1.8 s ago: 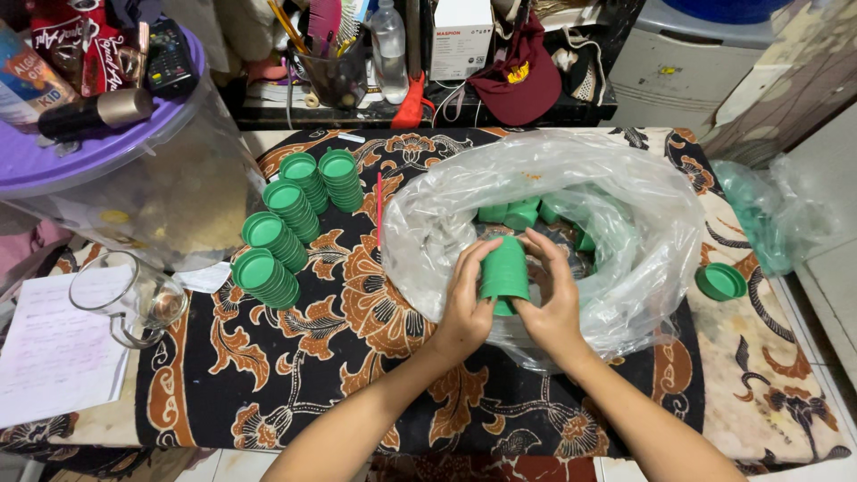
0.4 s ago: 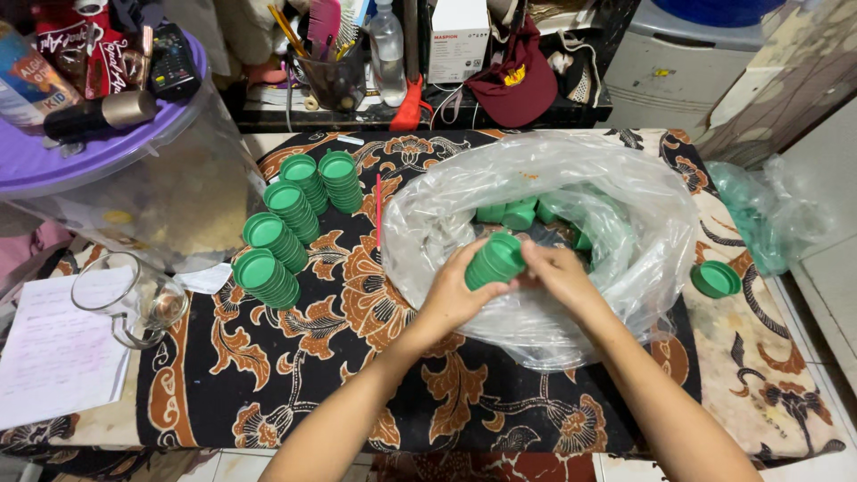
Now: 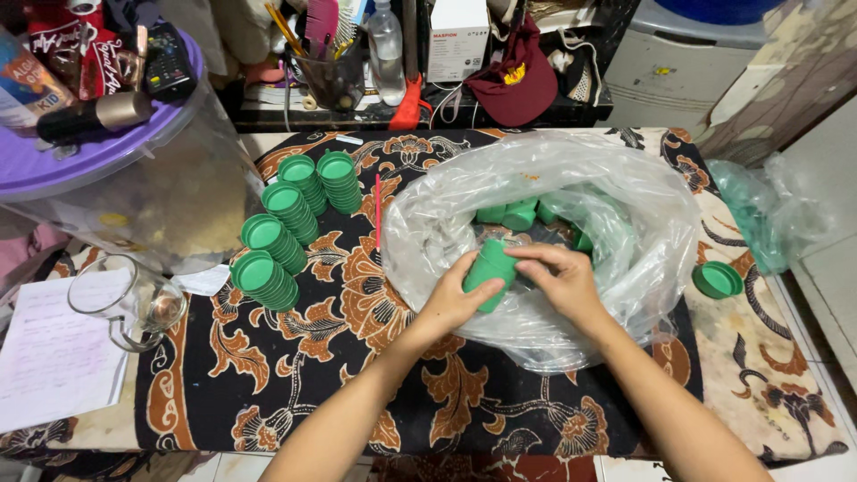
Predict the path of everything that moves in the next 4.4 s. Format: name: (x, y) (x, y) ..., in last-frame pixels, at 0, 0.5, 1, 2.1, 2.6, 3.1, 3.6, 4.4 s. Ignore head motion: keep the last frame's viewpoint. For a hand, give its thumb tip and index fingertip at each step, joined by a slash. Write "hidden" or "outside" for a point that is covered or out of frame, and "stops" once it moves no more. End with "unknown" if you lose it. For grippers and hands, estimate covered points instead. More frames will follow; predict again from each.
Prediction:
green plastic cap: hidden hidden (516, 231) (485, 262) (481, 272) hidden hidden hidden
left hand: (502, 282)/(493, 255) (478, 266)/(480, 249) (496, 289)/(487, 247) (467, 260)/(487, 247) (470, 264)/(481, 256) (489, 289)/(482, 239) (481, 288)/(474, 228) (477, 289)/(480, 236)
right hand: (520, 266)/(509, 252) (517, 231)/(513, 206) (528, 244)/(528, 242) (501, 291)/(495, 284) (514, 273)/(511, 263) (495, 289)/(489, 235) (492, 287)/(511, 221) (493, 284)/(517, 226)

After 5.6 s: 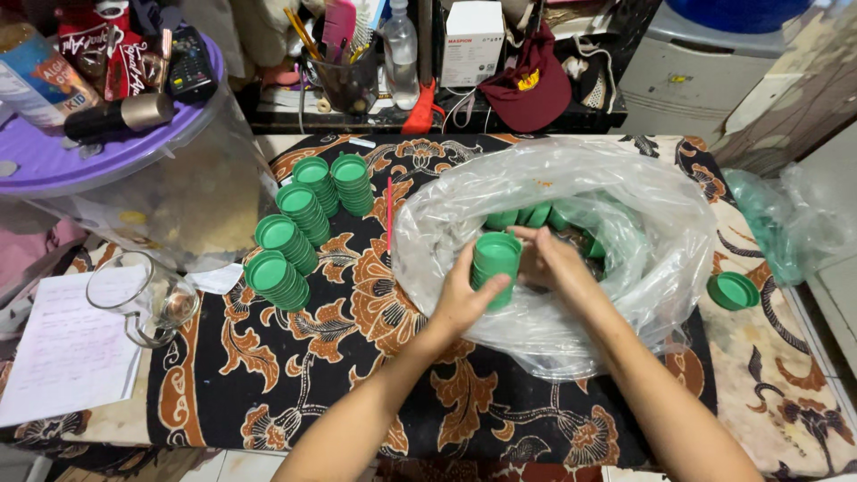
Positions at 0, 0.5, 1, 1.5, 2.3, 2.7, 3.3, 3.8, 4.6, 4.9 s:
stack of green plastic caps: (494, 269) (481, 272) (477, 271) (485, 264) (487, 270) (489, 272) (500, 290) (499, 290) (501, 291) (507, 291)
green plastic cap: hidden (525, 219) (508, 226) (545, 237) (543, 243) (541, 244) (533, 239) (570, 229) (555, 253) (773, 224)
left hand: (508, 278)/(490, 238) (461, 247)/(490, 244) (453, 243)/(493, 245) (487, 287)/(478, 221) (490, 282)/(486, 229) (483, 271)/(486, 235) (506, 293)/(509, 256) (503, 289)/(506, 257) (506, 291)/(509, 258) (514, 294)/(517, 258)
right hand: (541, 228)/(511, 231) (514, 216)/(516, 210) (513, 228)/(512, 211) (558, 240)/(552, 213) (555, 246)/(553, 213) (554, 247)/(552, 213) (566, 243)/(547, 234) (597, 226)/(569, 219) (571, 261)/(563, 253) (773, 249)/(780, 240)

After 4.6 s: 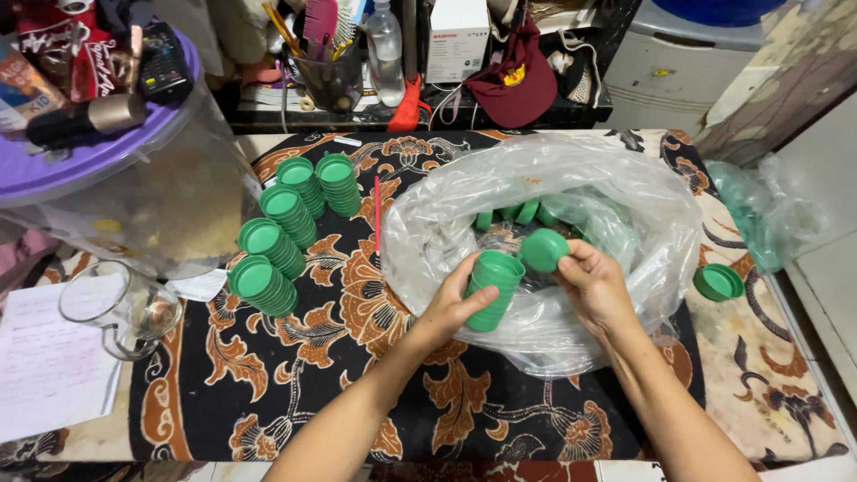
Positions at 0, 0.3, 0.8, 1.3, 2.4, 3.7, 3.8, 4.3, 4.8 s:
stack of green plastic caps: (491, 291) (497, 291) (502, 291) (499, 295) (490, 296) (485, 310) (483, 321) (496, 325) (497, 344)
green plastic cap: (544, 250) (756, 216) (729, 268) (726, 277) stops
green plastic cap: hidden hidden hidden hidden (518, 242) (494, 290) (487, 302) (497, 319) hidden
left hand: (496, 291)/(498, 257) (505, 293)/(506, 256) (511, 292)/(514, 258) (506, 295)/(507, 264) (497, 300)/(499, 264) (497, 328)/(493, 273) (475, 308)/(496, 283) (482, 326)/(500, 305) (505, 357)/(475, 297)
right hand: (560, 258)/(551, 251) (756, 241)/(762, 231) (735, 286)/(731, 271) (558, 246)/(542, 226) (542, 234)/(537, 229) (509, 315)/(495, 299) (501, 326)/(489, 315) (514, 328)/(495, 293) (503, 357)/(487, 293)

